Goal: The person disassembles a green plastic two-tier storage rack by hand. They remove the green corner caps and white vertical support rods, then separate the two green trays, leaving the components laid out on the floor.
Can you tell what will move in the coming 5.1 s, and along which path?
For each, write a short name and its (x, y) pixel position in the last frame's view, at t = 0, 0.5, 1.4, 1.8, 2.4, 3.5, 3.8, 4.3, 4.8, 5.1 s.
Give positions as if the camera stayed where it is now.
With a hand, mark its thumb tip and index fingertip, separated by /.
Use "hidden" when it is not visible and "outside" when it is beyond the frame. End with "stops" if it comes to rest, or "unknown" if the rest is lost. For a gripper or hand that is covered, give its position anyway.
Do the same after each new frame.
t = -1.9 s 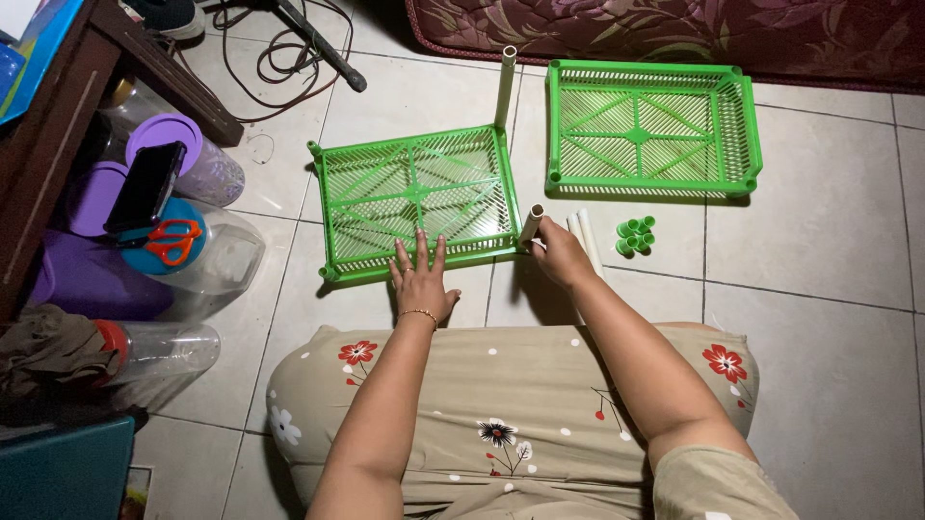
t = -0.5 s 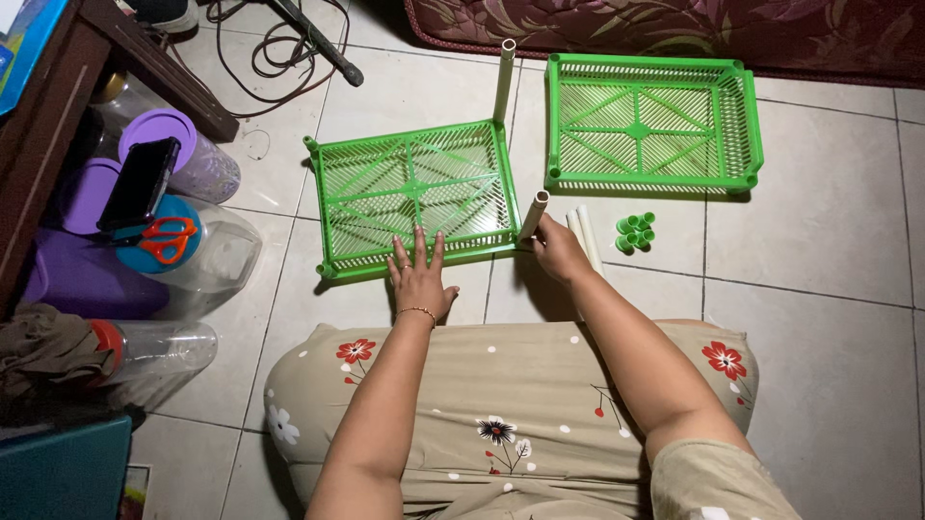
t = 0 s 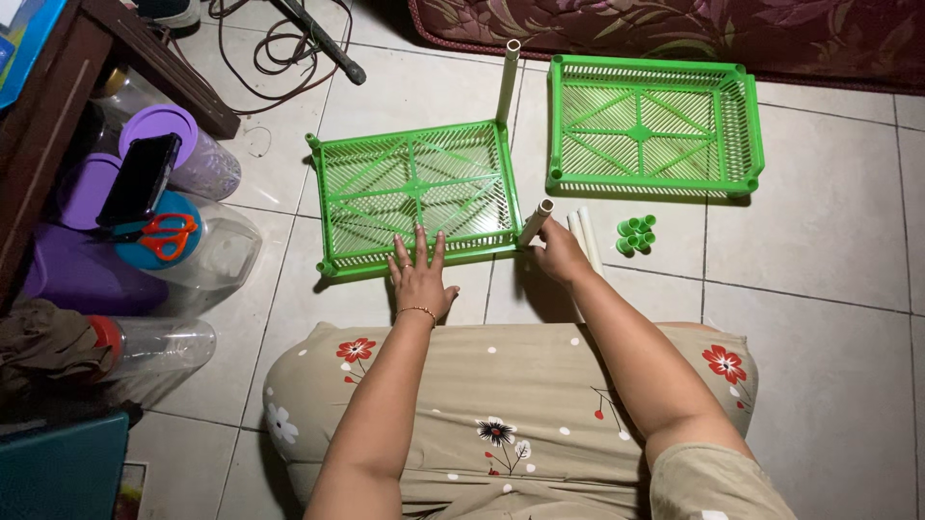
white support rod: (535, 222) (535, 222) (535, 219) (531, 225) (536, 222) (536, 220) (545, 207) (609, 241) (601, 250) (601, 254)
right hand: (532, 246)/(529, 227) (525, 246)/(529, 231) (525, 242)/(529, 230) (530, 246)/(526, 226) (532, 241)/(529, 225) (525, 240)/(530, 227) (526, 236)/(539, 221) (619, 285)/(625, 273) (615, 282)/(619, 277) (585, 255)/(593, 243)

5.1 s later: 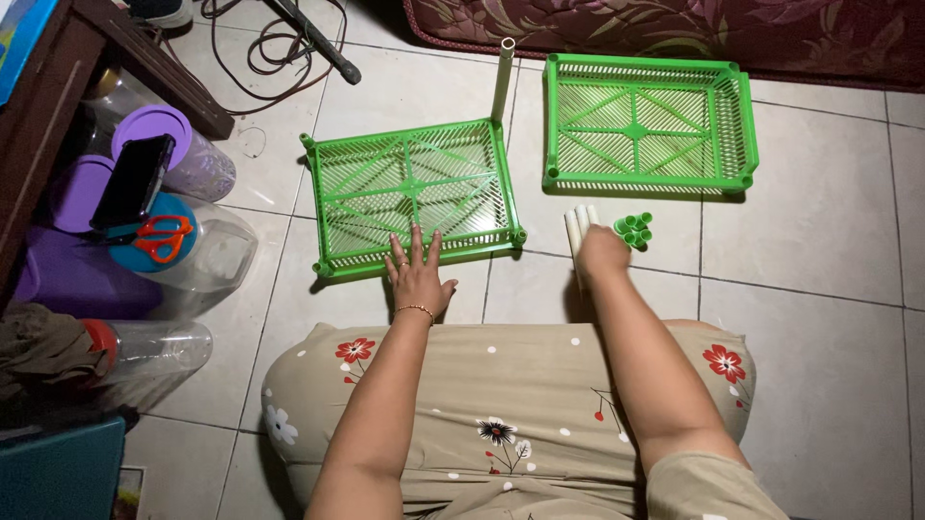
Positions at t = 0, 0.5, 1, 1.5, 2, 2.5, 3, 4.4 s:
white support rod: (502, 81) (502, 81) (502, 81) (502, 81) (504, 244) (511, 235) (509, 230) (508, 244)
left hand: (455, 284)/(438, 231) (461, 270)/(429, 233) (471, 274)/(426, 231) (408, 280)/(402, 243) (443, 276)/(443, 237) stops
right hand: (581, 252)/(589, 240) (518, 261)/(516, 250) (495, 275)/(490, 259) (533, 235)/(543, 203) (506, 254)/(499, 237) (513, 249)/(508, 239) (504, 247)/(514, 234) (509, 258)/(506, 236)

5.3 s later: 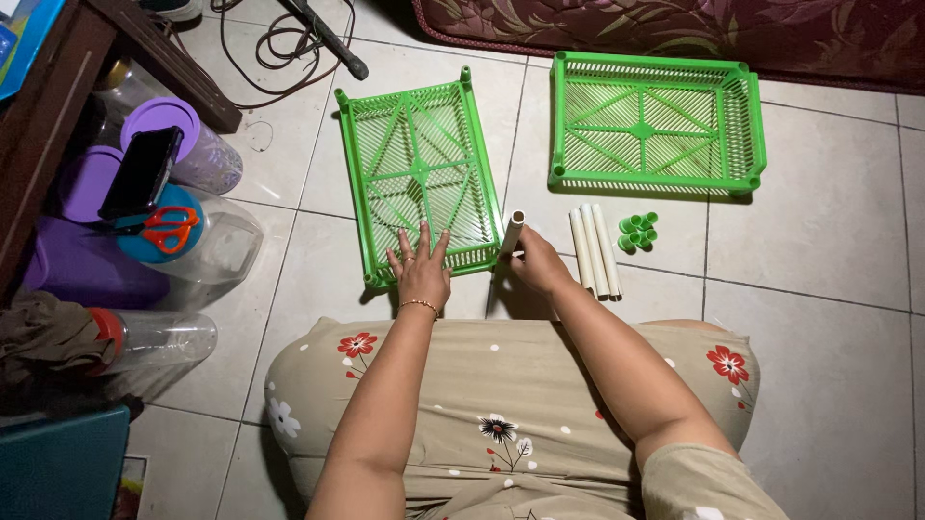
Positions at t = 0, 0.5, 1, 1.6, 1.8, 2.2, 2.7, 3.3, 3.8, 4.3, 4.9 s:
green plastic tray: (419, 176) (420, 178) (420, 177) (418, 177) (420, 179) (418, 179) (418, 179) (417, 183) (423, 183) (409, 178) (328, 160)
green plastic tray: (653, 124) (653, 124) (653, 124) (653, 124) (653, 124) (653, 124) (653, 124) (653, 124) (668, 131) (636, 141) (579, 124)
white support rod: (512, 234) (511, 230) (516, 221) (578, 188) (612, 224) (613, 249) (611, 249) hidden hidden hidden hidden
left hand: (447, 271)/(447, 233) (448, 271)/(447, 233) (448, 271)/(448, 233) (448, 272)/(447, 233) (449, 274)/(446, 235) (447, 276)/(443, 234) (446, 278)/(443, 234) (445, 289)/(419, 231) (451, 268)/(440, 235) (449, 271)/(446, 265) (336, 256)/(332, 252)
right hand: (509, 259)/(508, 239) (510, 257)/(508, 234) (504, 254)/(510, 234) (577, 243)/(591, 230) (625, 274)/(631, 261) (627, 295)/(632, 288) (617, 289)/(631, 277) (611, 179)/(607, 188) (624, 168)/(621, 174) (639, 189)/(628, 198) (609, 207)/(610, 210)

